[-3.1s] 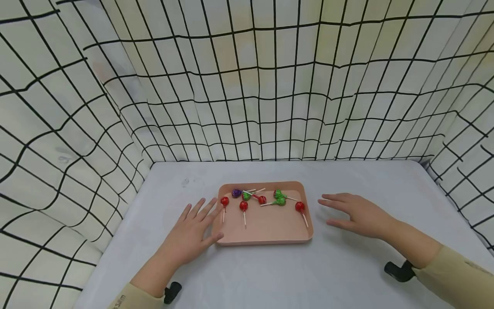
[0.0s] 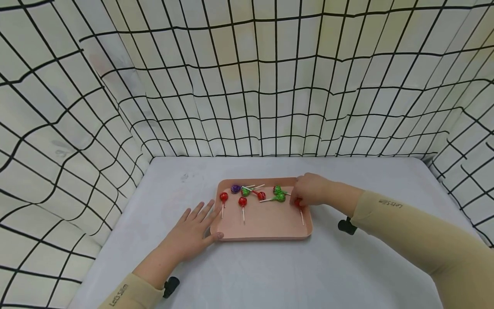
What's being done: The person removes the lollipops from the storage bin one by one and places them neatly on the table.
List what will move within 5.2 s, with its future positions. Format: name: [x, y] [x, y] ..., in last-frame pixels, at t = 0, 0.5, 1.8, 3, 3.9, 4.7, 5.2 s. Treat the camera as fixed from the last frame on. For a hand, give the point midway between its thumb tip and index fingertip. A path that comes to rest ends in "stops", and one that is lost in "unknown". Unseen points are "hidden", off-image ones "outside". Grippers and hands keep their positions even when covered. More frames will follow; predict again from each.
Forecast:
red lollipop: [299, 203] [300, 204] [324, 188] [325, 200] [323, 199] stops
right hand: [286, 205] [287, 206] [312, 191] [313, 202] [312, 197] stops

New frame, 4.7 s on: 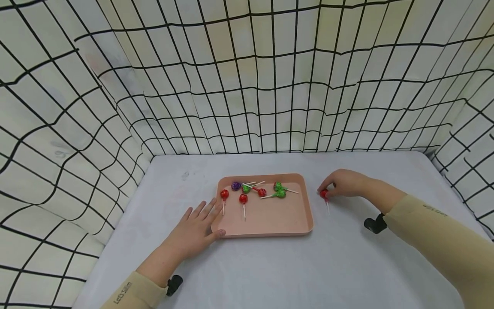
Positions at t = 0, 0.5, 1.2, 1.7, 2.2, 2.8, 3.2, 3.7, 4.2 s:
right hand: [312, 194] [311, 192] [311, 188] [304, 183] [286, 184] [274, 188] [272, 194] stops

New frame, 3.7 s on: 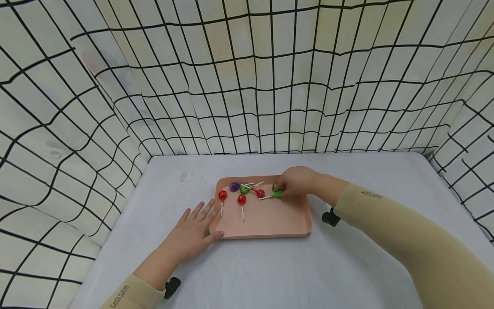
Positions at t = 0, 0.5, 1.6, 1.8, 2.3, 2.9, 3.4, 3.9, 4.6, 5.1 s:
green lollipop: [278, 195] [278, 197] [279, 199] [278, 199] [281, 202] [281, 202] [281, 202] [280, 202] [285, 191] [298, 181]
right hand: [270, 195] [269, 197] [269, 199] [269, 200] [270, 201] [270, 201] [269, 202] [269, 202] [272, 191] [287, 181]

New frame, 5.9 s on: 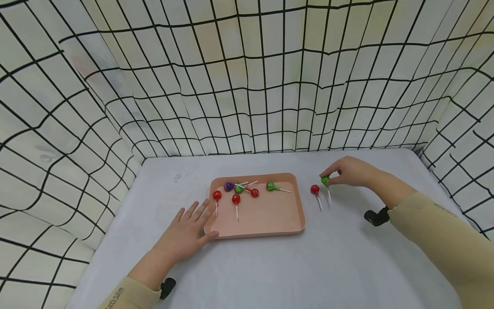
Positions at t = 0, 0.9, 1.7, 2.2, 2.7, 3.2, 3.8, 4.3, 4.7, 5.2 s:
right hand: [314, 182] [311, 188] [311, 186] [310, 184] [300, 181] [281, 179] [265, 181] [262, 185] stops

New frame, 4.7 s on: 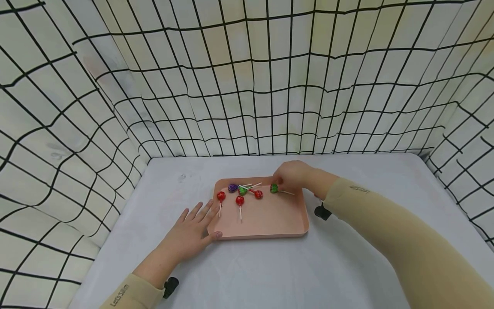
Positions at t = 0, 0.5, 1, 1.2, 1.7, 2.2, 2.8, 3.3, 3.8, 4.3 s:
green lollipop: [274, 188] [274, 188] [276, 191] [277, 193] [277, 196] [277, 196] [278, 197] [278, 194] [285, 186] [300, 179]
right hand: [265, 188] [266, 190] [266, 190] [267, 193] [265, 195] [265, 197] [266, 199] [266, 196] [272, 187] [287, 180]

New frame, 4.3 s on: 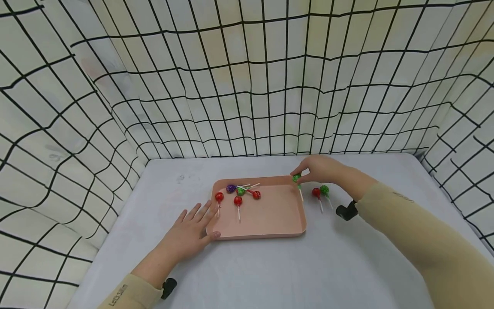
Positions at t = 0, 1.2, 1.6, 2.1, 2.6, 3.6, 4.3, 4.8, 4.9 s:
green lollipop: [297, 179] [334, 187] stops
right hand: [284, 180] [321, 187] [320, 189] [320, 187] [318, 185] [288, 180] [255, 186] [248, 190] [248, 191]

